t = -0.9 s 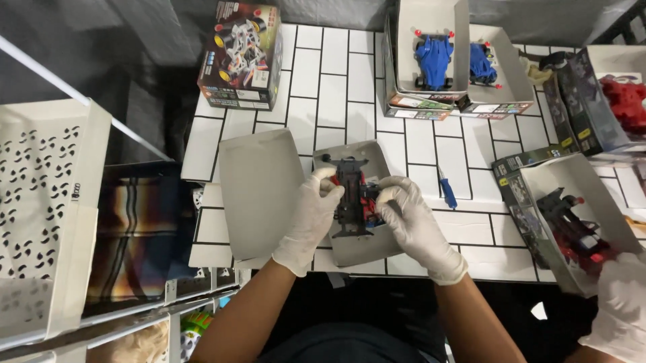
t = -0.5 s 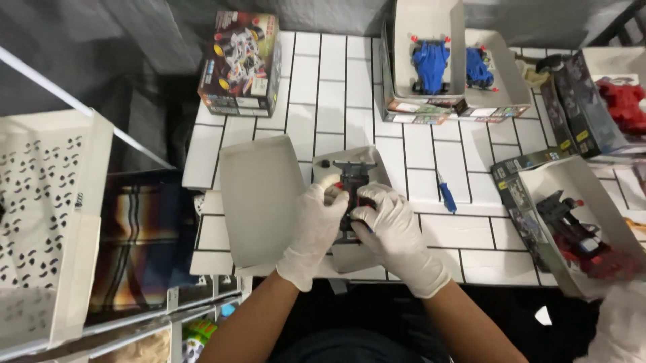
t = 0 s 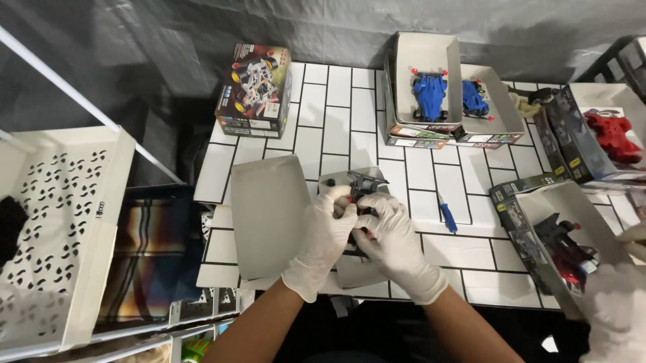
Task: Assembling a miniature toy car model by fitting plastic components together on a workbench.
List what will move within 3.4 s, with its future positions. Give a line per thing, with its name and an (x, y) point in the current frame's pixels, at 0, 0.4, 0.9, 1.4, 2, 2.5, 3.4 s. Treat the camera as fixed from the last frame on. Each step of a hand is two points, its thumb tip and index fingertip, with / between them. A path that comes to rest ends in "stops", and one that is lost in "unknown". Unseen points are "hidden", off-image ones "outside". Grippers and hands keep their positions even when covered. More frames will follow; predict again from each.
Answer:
black and red toy car chassis: (358, 205) (352, 212) (355, 210) (349, 209) (339, 207) stops
box lid with grey inside and blue printed outside: (271, 216) (271, 216) (271, 214) (332, 217) (446, 213) (439, 206) (402, 192)
grey cardboard box tray: (359, 226) (359, 226) (359, 226) (359, 226) (359, 226) (359, 226) (347, 229)
left hand: (352, 205)/(353, 193) (338, 199)/(336, 189) (255, 219)/(221, 202) (281, 218)/(286, 203) (386, 201)/(395, 192) (384, 193)/(387, 182) (393, 300)/(358, 242)
right hand: (354, 228)/(358, 228) (383, 217)/(382, 213) (366, 246)/(367, 218) (395, 236)/(392, 199) (426, 289)/(413, 267) (429, 297)/(415, 266) (403, 237)/(433, 181)

